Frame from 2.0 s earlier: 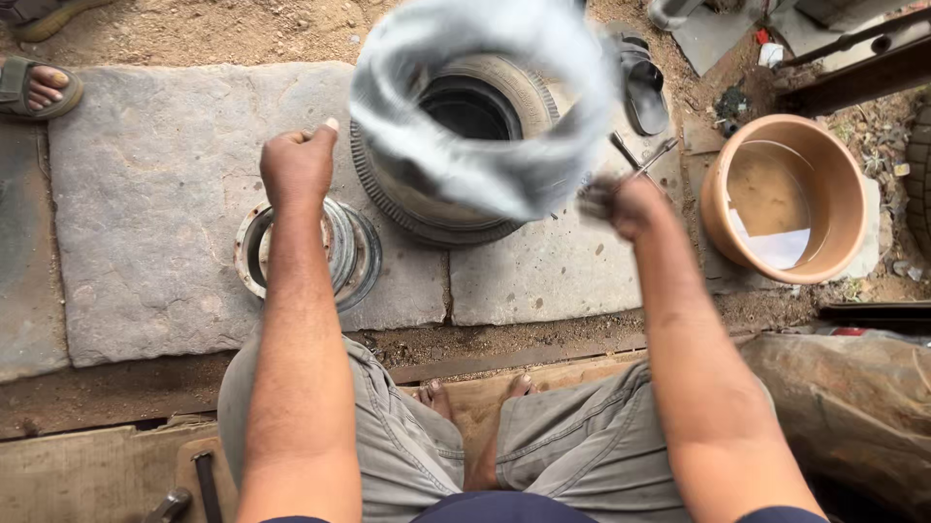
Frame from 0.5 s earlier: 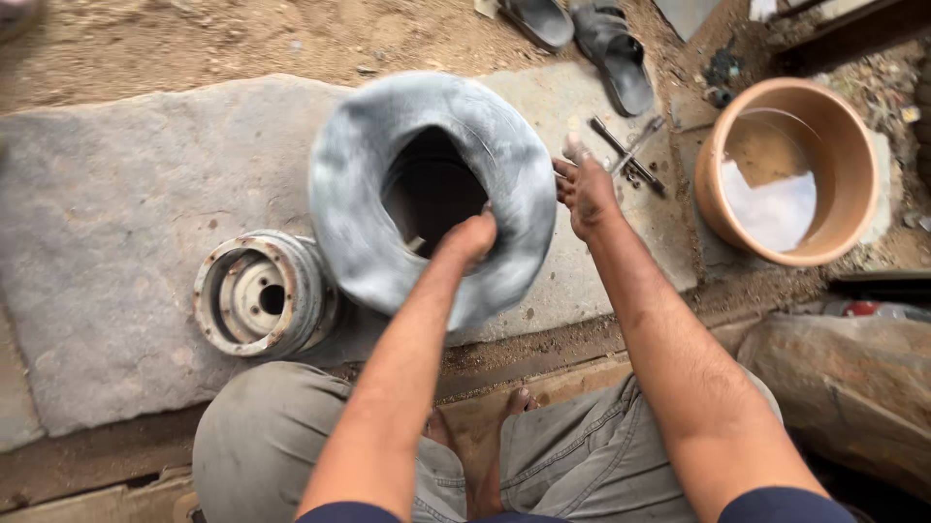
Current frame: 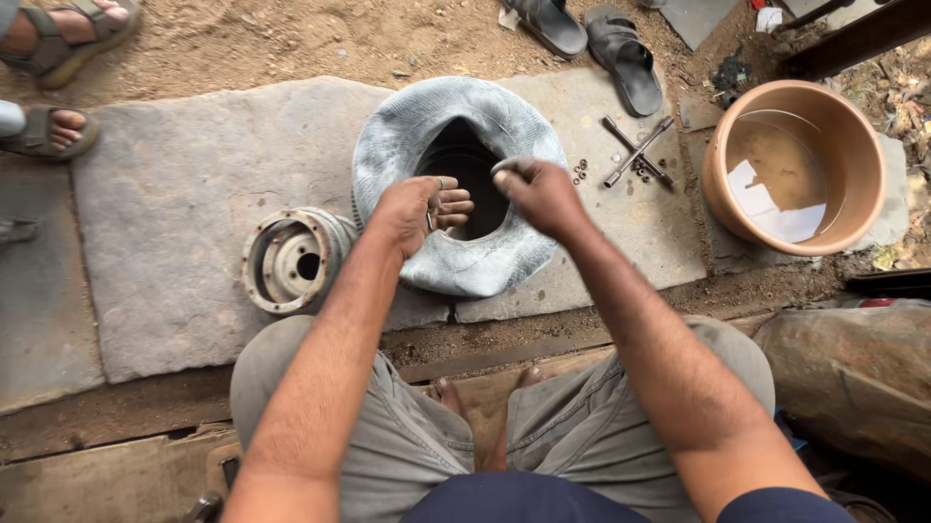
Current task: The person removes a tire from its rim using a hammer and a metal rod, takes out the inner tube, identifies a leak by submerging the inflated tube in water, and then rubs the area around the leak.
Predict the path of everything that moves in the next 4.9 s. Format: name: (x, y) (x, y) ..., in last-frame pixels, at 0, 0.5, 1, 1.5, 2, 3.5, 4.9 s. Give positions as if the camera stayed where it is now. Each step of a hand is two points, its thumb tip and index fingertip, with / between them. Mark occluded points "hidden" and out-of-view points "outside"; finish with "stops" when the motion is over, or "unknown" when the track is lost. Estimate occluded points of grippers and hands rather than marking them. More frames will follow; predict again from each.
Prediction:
small metal valve key: (432, 218) (447, 207) (486, 192) (459, 198) (472, 214) stops
left hand: (439, 187)/(452, 182) (440, 170)/(476, 183) (450, 196)/(454, 177) (453, 191)/(450, 183) (449, 237)/(451, 219) (470, 236)/(475, 224) (476, 230)/(474, 229)
right hand: (500, 179)/(498, 175) (445, 223)/(452, 217) (490, 186)/(489, 189) (454, 210)/(463, 206) (472, 214)/(473, 215) (490, 218)/(481, 209) (474, 214)/(483, 219)

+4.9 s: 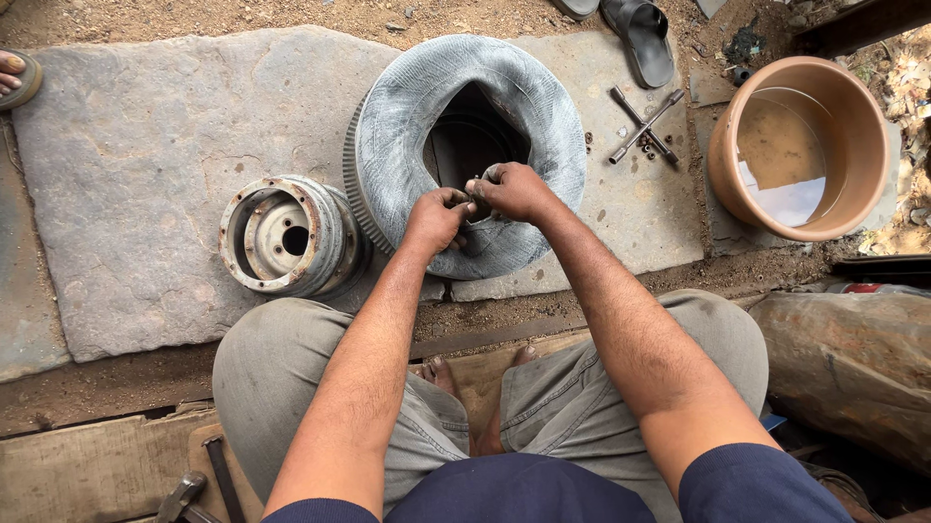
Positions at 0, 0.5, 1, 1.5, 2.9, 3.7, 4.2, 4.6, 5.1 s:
gray rubber inner tube: (470, 157) (468, 156) (468, 156) (468, 156) (468, 156) (467, 156) (472, 174) (471, 190) (487, 198)
small metal valve key: (476, 190) (479, 196) (475, 197) (472, 198) (477, 201) (506, 165) (567, 179) (614, 190) (614, 190)
left hand: (475, 206)/(471, 204) (469, 216)/(466, 202) (475, 211)/(469, 208) (473, 210)/(469, 207) (475, 210)/(472, 206) (470, 211)/(462, 199) (433, 151)/(411, 79) (428, 162)/(412, 101) (431, 178)/(420, 126)
right hand: (473, 189)/(482, 193) (478, 182)/(490, 198) (470, 179)/(488, 201) (467, 192)/(482, 188) (473, 201)/(481, 199) (508, 153)/(512, 160) (618, 209)/(630, 211) outside outside

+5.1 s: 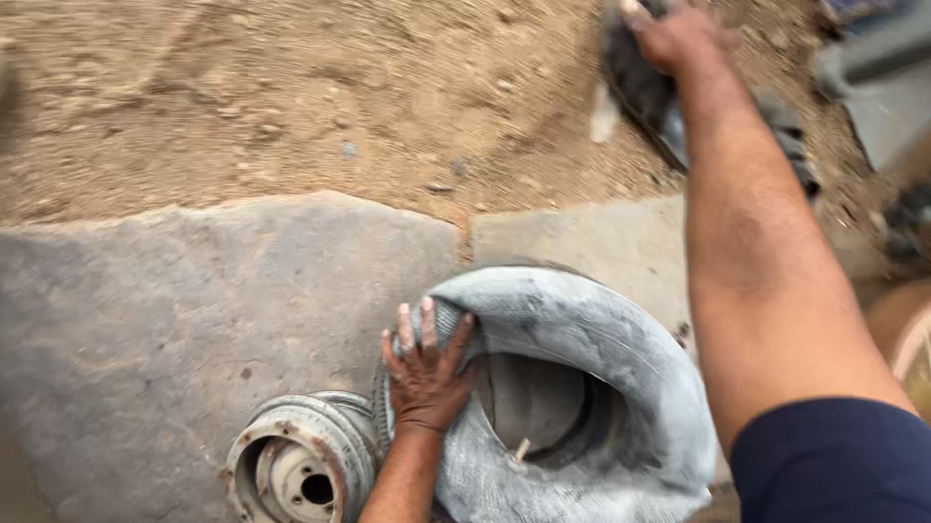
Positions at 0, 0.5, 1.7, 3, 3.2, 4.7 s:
gray rubber inner tube: (550, 407) (550, 395) (542, 348) outside outside (528, 387)
yellow air hose with metal nozzle: hidden outside hidden outside (579, 446) (727, 351)
left hand: (479, 359)/(469, 312) (483, 352)/(472, 304) (489, 339)/(465, 267) outside outside (507, 411)/(516, 419)

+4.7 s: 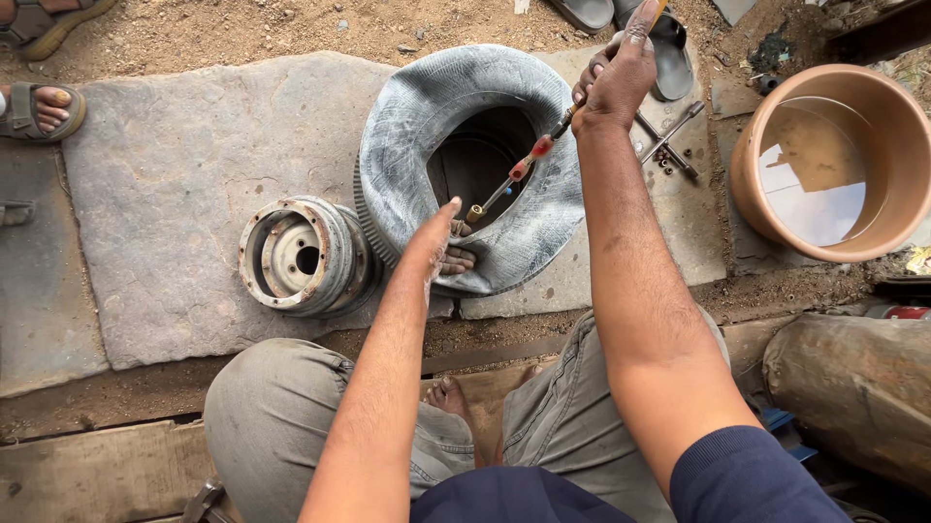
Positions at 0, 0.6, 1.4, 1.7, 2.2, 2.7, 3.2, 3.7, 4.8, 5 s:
yellow air hose with metal nozzle: (596, 84) (597, 87) (580, 91) (580, 93) (583, 108) stops
right hand: (655, 12)/(618, 50) (649, 24)/(615, 62) (578, 59)/(562, 71) (560, 71)/(548, 91) (563, 79)/(550, 105) (572, 71)/(558, 96) (569, 77)/(556, 102) (569, 76)/(558, 103) (576, 71)/(562, 98) (575, 69)/(562, 97)

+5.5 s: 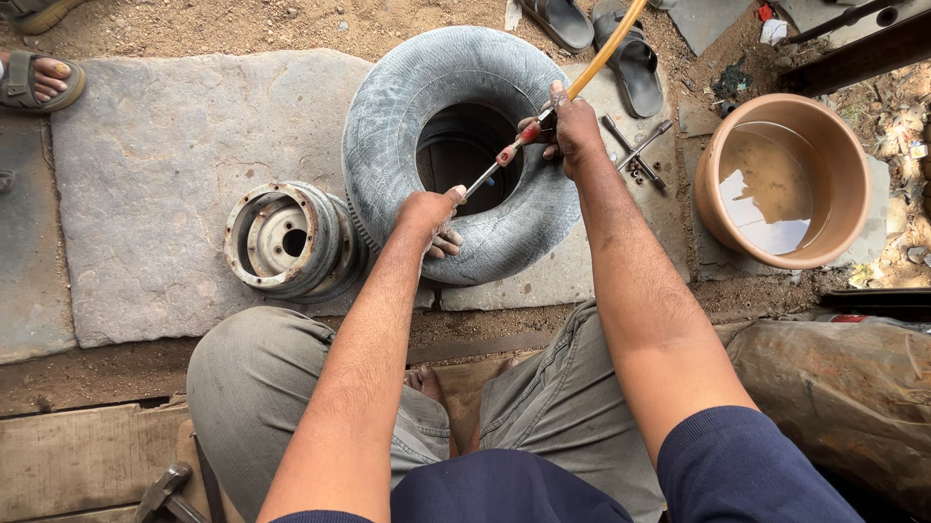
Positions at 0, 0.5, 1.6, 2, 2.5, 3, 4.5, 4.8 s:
gray rubber inner tube: (463, 155) (461, 152) (512, 124) (470, 143) (488, 178) (496, 164) (502, 109) (533, 71)
yellow air hose with metal nozzle: (564, 97) (567, 90) (640, 290) stops
left hand: (458, 189)/(452, 211) (459, 183)/(453, 208) (529, 182)/(504, 105) (385, 89)/(443, 73) (416, 144)/(451, 115) (462, 199)/(481, 143) (539, 251)/(501, 106) (543, 288)/(529, 128)
right hand: (558, 76)/(546, 102) (560, 69)/(546, 94) (612, 100)/(621, 86) (578, 138)/(570, 92) (596, 161)/(548, 106) (565, 158)/(562, 99) (678, 138)/(618, 79) (697, 204)/(655, 82)

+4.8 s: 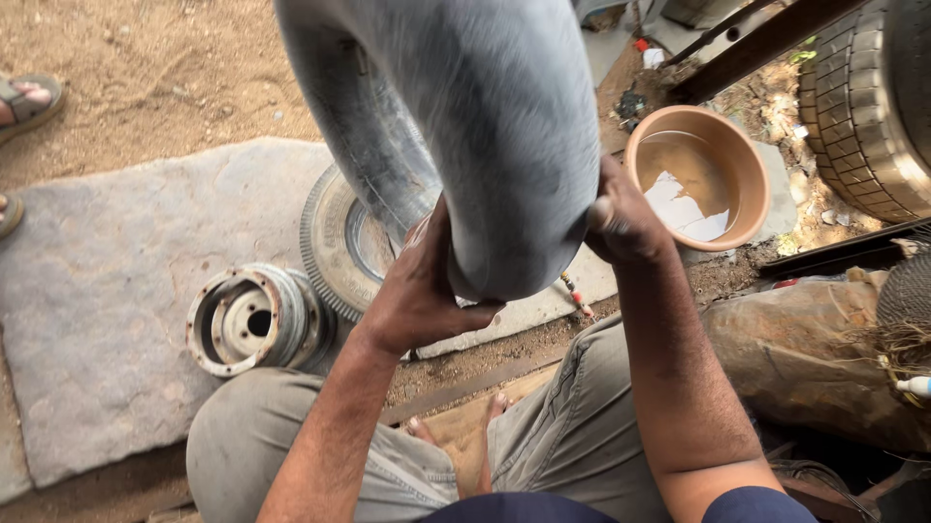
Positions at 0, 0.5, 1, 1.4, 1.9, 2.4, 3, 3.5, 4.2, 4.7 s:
gray rubber inner tube: (444, 131) (405, 134) (389, 188) (390, 175) (395, 189) (376, 185) (349, 165) (317, 129) (197, 70) (255, 36)
left hand: (497, 313)/(452, 176) (473, 303)/(442, 188) (391, 215)/(380, 167) (414, 228)/(387, 172) (465, 224)/(422, 188) (446, 195)/(404, 167) (431, 231)/(347, 164) (422, 193)/(336, 117) (132, 100)/(116, 86) (188, 53)/(207, 61)
right hand: (597, 211)/(548, 122) (515, 265)/(506, 151) (562, 322)/(476, 306) (490, 374)/(399, 393) (590, 232)/(493, 255) (500, 187)/(496, 156) (461, 206)/(466, 162) (444, 269)/(453, 251) (447, 203)/(454, 201) (495, 159)/(495, 164)

